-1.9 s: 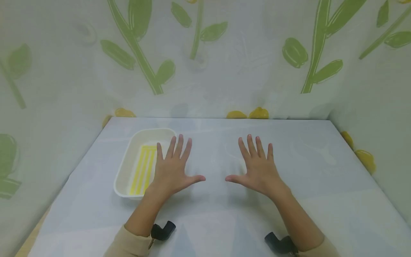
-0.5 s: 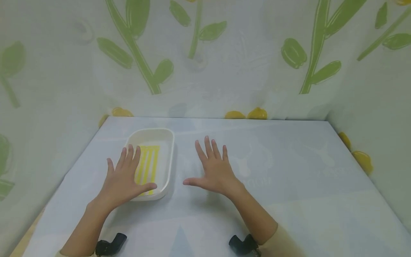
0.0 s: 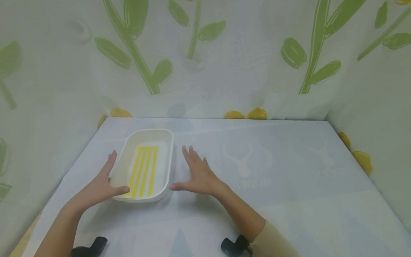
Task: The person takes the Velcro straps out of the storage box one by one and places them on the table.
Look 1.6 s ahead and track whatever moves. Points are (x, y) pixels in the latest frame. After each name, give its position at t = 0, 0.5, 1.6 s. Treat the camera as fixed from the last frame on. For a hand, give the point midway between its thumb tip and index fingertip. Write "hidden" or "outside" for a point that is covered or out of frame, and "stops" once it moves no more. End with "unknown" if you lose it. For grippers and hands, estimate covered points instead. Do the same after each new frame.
yellow Velcro strap: (134, 171) (134, 171) (142, 172)

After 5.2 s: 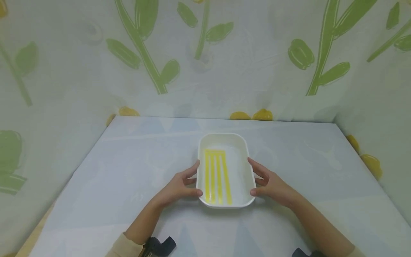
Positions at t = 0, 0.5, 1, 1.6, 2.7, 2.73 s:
left hand: (200, 177) (203, 178) (201, 169) stops
right hand: (247, 175) (252, 176) (257, 164) (243, 142) (209, 143) (209, 143)

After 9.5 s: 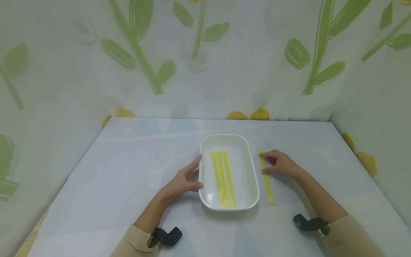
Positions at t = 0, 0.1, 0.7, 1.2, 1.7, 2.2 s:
right hand: (261, 164) (260, 164) (251, 150) (241, 139) (226, 136) (216, 147)

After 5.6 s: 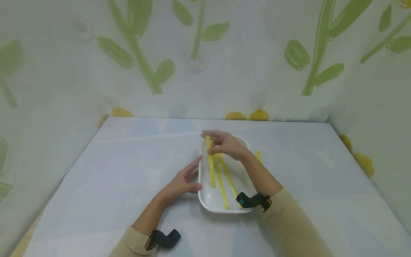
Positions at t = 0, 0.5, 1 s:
yellow Velcro strap: (211, 162) (212, 151) (221, 146)
right hand: (203, 143) (208, 132) (218, 126)

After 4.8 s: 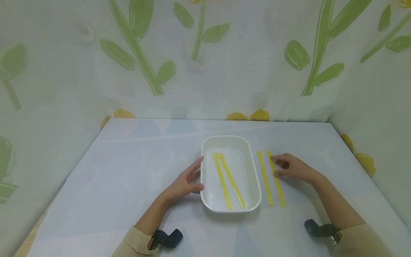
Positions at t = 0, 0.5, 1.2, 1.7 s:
right hand: (271, 166) (266, 159) (252, 150) (235, 146)

